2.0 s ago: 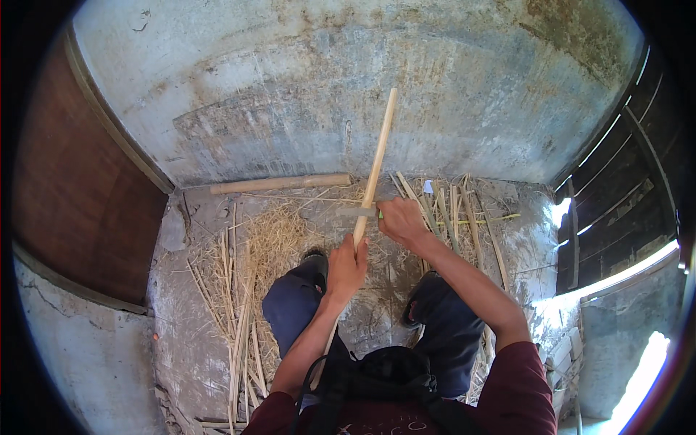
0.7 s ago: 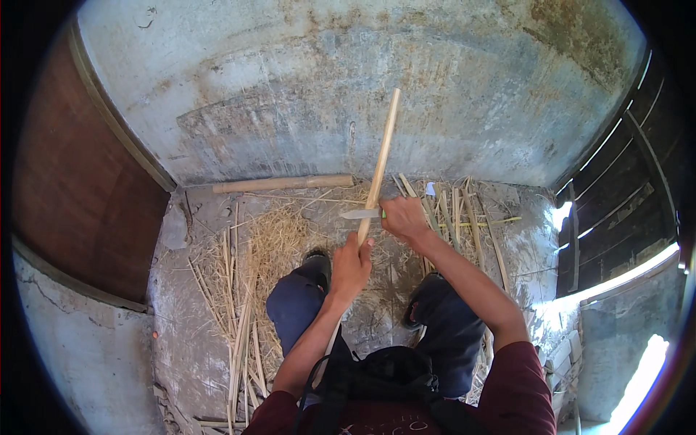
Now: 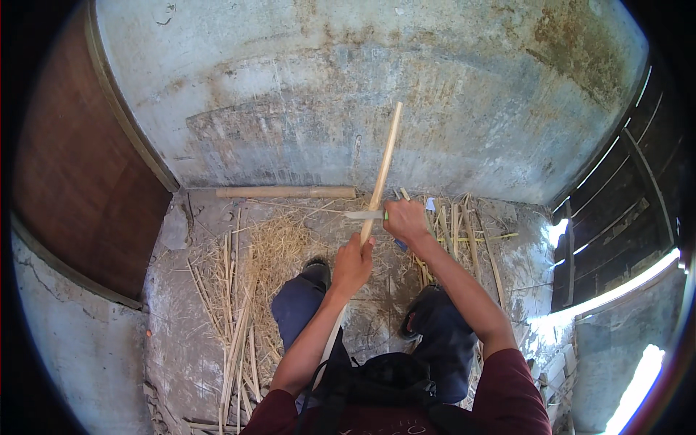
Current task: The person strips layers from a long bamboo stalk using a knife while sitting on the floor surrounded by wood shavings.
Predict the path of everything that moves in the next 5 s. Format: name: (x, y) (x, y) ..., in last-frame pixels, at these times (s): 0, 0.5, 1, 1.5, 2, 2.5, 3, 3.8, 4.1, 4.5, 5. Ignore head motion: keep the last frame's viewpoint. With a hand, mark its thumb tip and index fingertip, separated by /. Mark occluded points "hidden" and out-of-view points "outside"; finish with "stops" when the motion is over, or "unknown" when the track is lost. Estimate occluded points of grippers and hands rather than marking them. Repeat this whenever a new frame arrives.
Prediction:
long bamboo strip: (367, 229) (357, 218) (359, 220) (362, 221) (362, 221) (361, 219) (361, 219) (362, 217) (361, 223) (359, 228) (366, 232)
knife with green handle: (377, 214) (369, 228) (365, 232) (367, 233) (367, 232) (369, 230) (369, 230) (369, 227) (376, 212) (370, 219) (376, 221)
left hand: (371, 239)/(362, 246) (353, 234)/(359, 249) (355, 234)/(360, 248) (355, 235)/(364, 252) (355, 235)/(361, 255) (355, 234)/(361, 252) (355, 234)/(361, 254) (357, 233)/(360, 255) (358, 233)/(360, 252) (359, 239)/(360, 257) (369, 244)/(363, 249)
right hand: (389, 216)/(391, 214) (377, 239)/(382, 218) (379, 243)/(377, 231) (380, 242)/(378, 234) (378, 240)/(379, 235) (379, 240)/(380, 234) (378, 240)/(380, 234) (381, 236)/(382, 231) (385, 221)/(389, 217) (384, 227)/(384, 218) (391, 224)/(390, 222)

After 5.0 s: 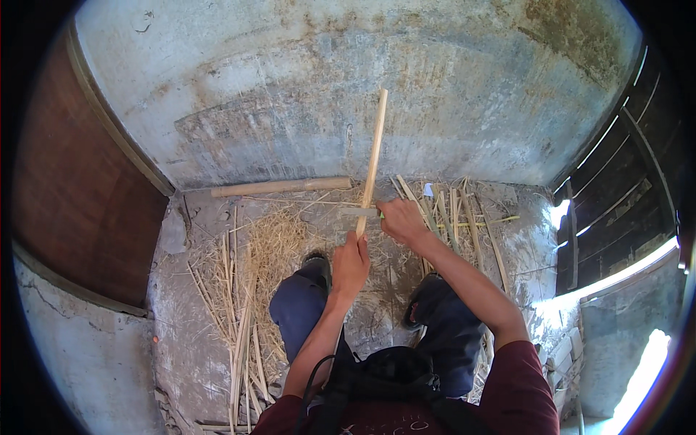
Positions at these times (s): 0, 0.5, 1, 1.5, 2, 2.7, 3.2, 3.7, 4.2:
long bamboo strip: (361, 225) (360, 225) (357, 223) (360, 196) (348, 201) (356, 203) (368, 191) (372, 138) (382, 160)
knife with green handle: (371, 212) (376, 206) (376, 184) (349, 204) (338, 196) (340, 193) (352, 176) (362, 140) (329, 158)
left hand: (364, 237)/(359, 243) (362, 235)/(362, 245) (363, 230)/(362, 238) (376, 232)/(366, 236) (354, 219)/(353, 232) (353, 213)/(356, 235) (358, 202)/(363, 224) (373, 168)/(384, 187) (339, 181)/(347, 178)
right hand: (386, 215)/(385, 213) (384, 211)/(380, 200) (388, 199)/(387, 192) (363, 213)/(374, 208) (412, 188)/(413, 172) (460, 296)/(449, 294) (467, 226)/(455, 218) (362, 242)/(352, 236) (404, 189)/(387, 191)

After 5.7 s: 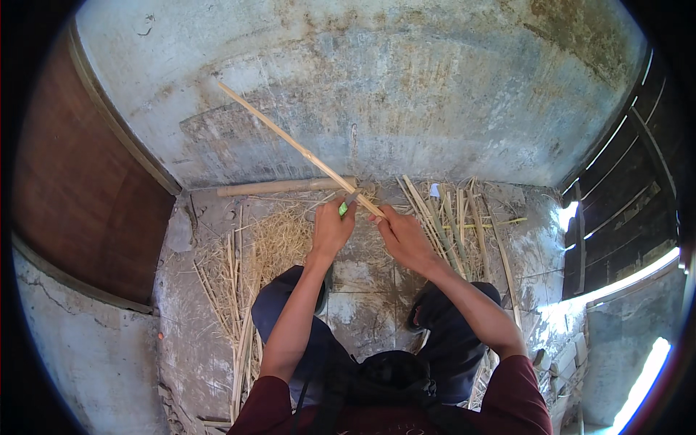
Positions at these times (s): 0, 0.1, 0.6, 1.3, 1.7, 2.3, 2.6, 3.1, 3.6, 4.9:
long bamboo strip: (339, 181) (339, 181) (337, 182) (370, 195) (372, 192) (369, 191) (369, 198) (365, 200) (361, 208) (389, 220)
knife with green handle: (349, 201) (349, 200) (349, 195) (379, 204) (379, 201) (375, 198) (363, 191) (360, 189) (352, 185) (371, 203)
left hand: (353, 203)/(348, 206) (357, 203)/(347, 208) (353, 202)/(348, 203) (368, 215)/(367, 211) (365, 211)/(368, 206) (364, 207)/(362, 202) (356, 201)/(353, 194) (349, 195)/(346, 192) (344, 193)/(339, 190) (359, 214)/(360, 209)
right hand: (382, 219)/(378, 217) (380, 220)/(380, 218) (373, 217)/(379, 213) (391, 232)/(397, 226) (392, 230)/(398, 227) (388, 229)/(396, 226) (378, 224)/(385, 219) (373, 227)/(382, 222) (378, 244)/(387, 241) (425, 277)/(422, 274)

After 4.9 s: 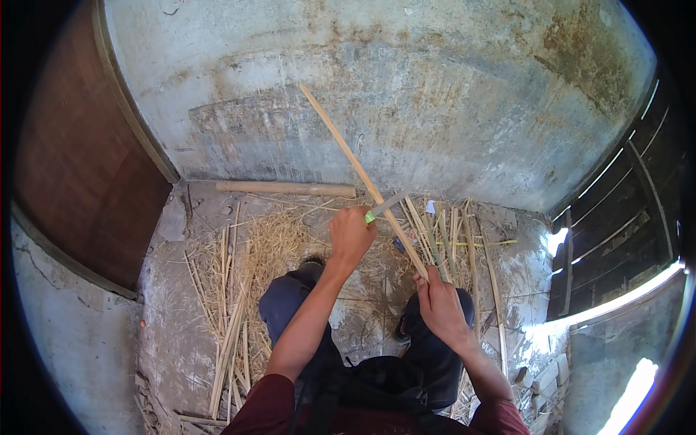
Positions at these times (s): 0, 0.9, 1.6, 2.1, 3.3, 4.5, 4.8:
knife with green handle: (378, 210) (373, 203) (372, 200) (373, 192) (374, 190) (357, 194) (359, 195)
left hand: (366, 220)/(367, 215) (361, 207)/(356, 206) (369, 211)/(364, 203) (373, 209)/(365, 207) (377, 205)/(365, 205) (348, 188)/(347, 202) (344, 183)/(345, 202)
right hand: (425, 283)/(423, 280) (410, 288)/(416, 282) (413, 283)/(410, 272) (421, 268)/(416, 259) (418, 267)/(413, 260) (410, 287)/(411, 275) (407, 294)/(409, 282)

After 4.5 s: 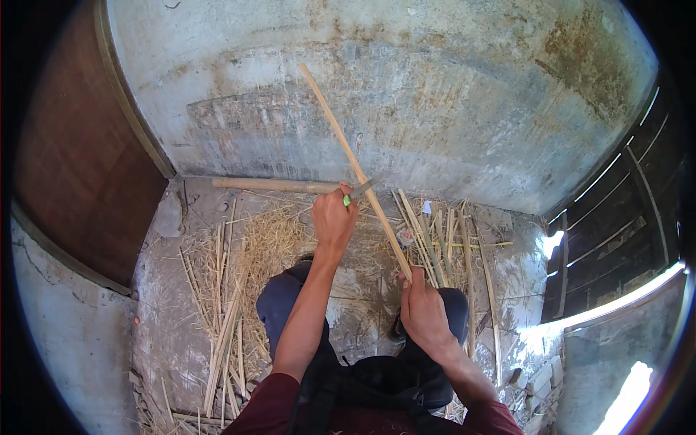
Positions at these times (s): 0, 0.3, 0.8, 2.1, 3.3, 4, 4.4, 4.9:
long bamboo strip: (387, 227) (386, 229) (408, 237) (396, 241) (400, 241) (395, 241) stops
knife with green handle: (356, 194) (358, 194) (373, 192) (374, 210) (381, 211) (373, 206) (369, 200) (368, 197)
left hand: (346, 187)/(346, 201) (343, 182)/(343, 201) (356, 176)/(349, 193) (363, 204)/(356, 213) (371, 204)/(362, 216) (363, 196)/(356, 207) (359, 189)/(352, 204) (357, 184)/(350, 198)
right hand: (408, 287)/(409, 275) (405, 294)/(407, 282) (421, 281)/(419, 275) (401, 267)/(404, 261) (405, 264)/(405, 258) (401, 266)/(402, 259) stops

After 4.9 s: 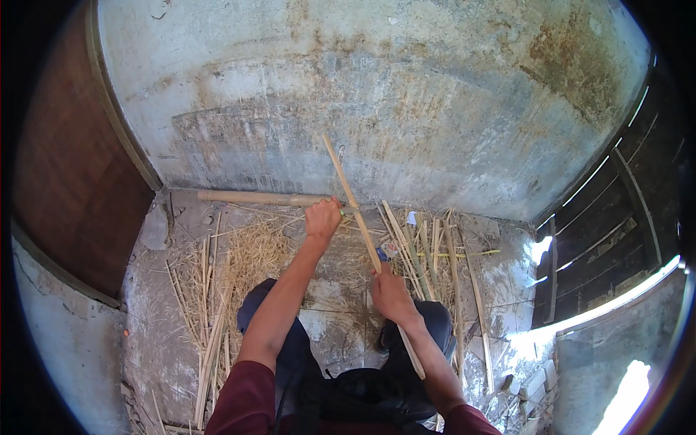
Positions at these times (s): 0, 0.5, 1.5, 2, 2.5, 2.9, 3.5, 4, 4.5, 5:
long bamboo strip: (372, 251) (375, 257) (370, 258) (353, 272) (366, 256) (369, 251) (376, 243) (378, 244) (369, 243) (363, 241)
knife with green handle: (348, 211) (353, 216) (345, 220) (303, 203) (302, 196) (315, 191) (354, 216) (355, 218) (352, 223) (349, 225)
left hand: (336, 198)/(330, 212) (341, 204)/(333, 216) (334, 214)/(328, 222) (294, 201)/(293, 205) (302, 208)/(294, 210) (315, 207)/(308, 203) (347, 223)/(340, 226) (351, 227)/(339, 227) (349, 240)/(340, 241) (348, 237)/(334, 239)
right hand: (377, 276)/(380, 272) (380, 276)/(377, 275) (376, 280)/(371, 273) (369, 298)/(370, 291) (374, 289)/(377, 278) (380, 281)/(376, 272) (385, 276)/(387, 260) (384, 277)/(390, 259) (376, 280)/(383, 259) (373, 280)/(380, 261)

